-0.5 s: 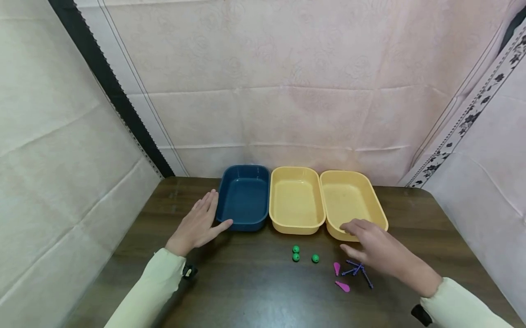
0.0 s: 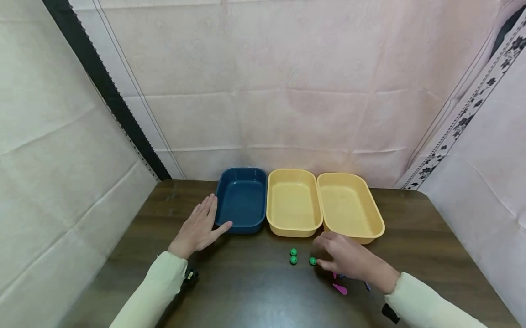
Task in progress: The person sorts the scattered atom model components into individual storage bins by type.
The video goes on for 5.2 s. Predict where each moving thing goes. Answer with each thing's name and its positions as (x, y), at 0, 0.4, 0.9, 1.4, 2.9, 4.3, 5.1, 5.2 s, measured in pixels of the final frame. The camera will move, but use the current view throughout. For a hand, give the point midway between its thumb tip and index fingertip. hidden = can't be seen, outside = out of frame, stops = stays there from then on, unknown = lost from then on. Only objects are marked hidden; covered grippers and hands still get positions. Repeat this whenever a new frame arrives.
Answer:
green atom ball: (312, 261) (313, 260) (313, 256) (307, 234) (262, 202) hidden hidden hidden
right hand: (314, 254) (311, 262) (313, 260) (307, 238) (258, 205) (289, 225) (294, 261) (294, 263)

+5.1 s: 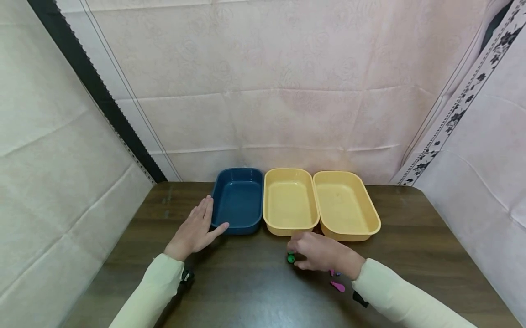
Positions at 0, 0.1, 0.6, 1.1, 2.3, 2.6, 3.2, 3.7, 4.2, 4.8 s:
green atom ball: (291, 259) (291, 259) (293, 268) (298, 251) (272, 208) (263, 203) (255, 203) (254, 220) hidden hidden
right hand: (291, 260) (291, 262) (291, 270) (295, 255) (270, 211) (259, 207) (249, 206) (261, 207) (276, 229) (284, 250)

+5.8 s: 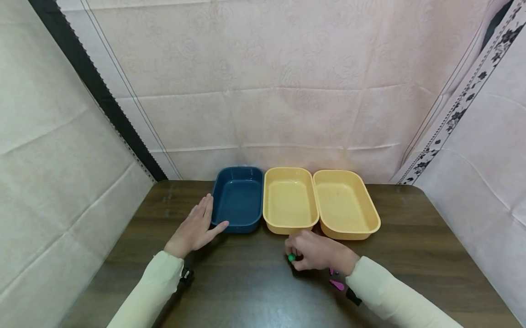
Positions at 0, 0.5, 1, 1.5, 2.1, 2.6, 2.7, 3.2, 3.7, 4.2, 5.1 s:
green atom ball: (292, 258) (284, 240) (271, 219) (260, 206) (251, 205) (239, 220) (239, 220) hidden hidden hidden hidden
right hand: (289, 261) (282, 246) (268, 224) (257, 209) (248, 203) (259, 197) (264, 198) (298, 217) (332, 241) (357, 266) (363, 282)

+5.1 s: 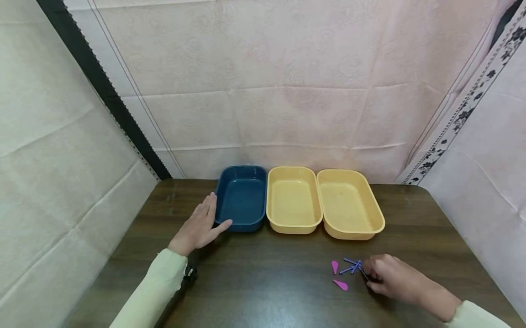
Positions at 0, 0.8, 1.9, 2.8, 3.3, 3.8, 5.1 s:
purple bond rod: (364, 275) (363, 273) (328, 230) (294, 215) stops
right hand: (367, 282) (371, 276) (332, 233) (302, 206) (316, 205) (345, 227) (357, 264)

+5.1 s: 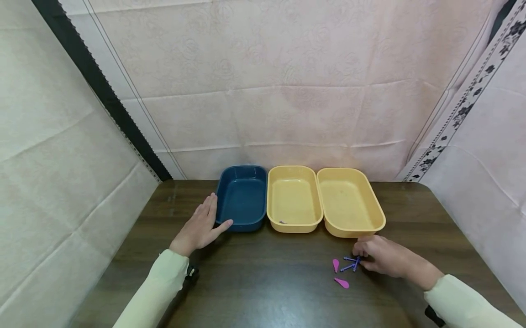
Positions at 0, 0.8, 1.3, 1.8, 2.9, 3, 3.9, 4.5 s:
purple bond rod: (357, 263) (355, 263) (357, 264) (360, 265) (339, 225) (335, 222) (304, 205) (309, 215)
right hand: (358, 262) (359, 263) (361, 263) (363, 263) (344, 225) (340, 221) (308, 203) (321, 207)

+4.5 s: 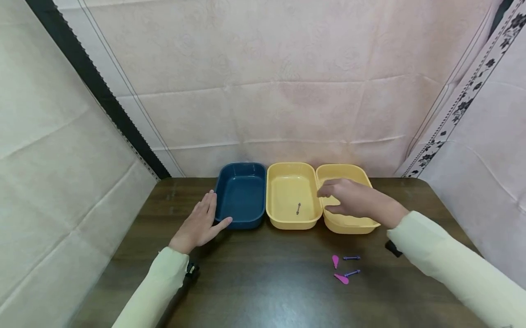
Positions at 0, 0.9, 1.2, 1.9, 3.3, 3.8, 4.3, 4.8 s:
purple bond rod: (352, 273) (352, 273) (352, 273) (353, 275) (323, 215) (304, 205) (300, 199) (299, 210)
right hand: (320, 204) (357, 259) (354, 270) (358, 276) (328, 218) (309, 208) (303, 202) (307, 200)

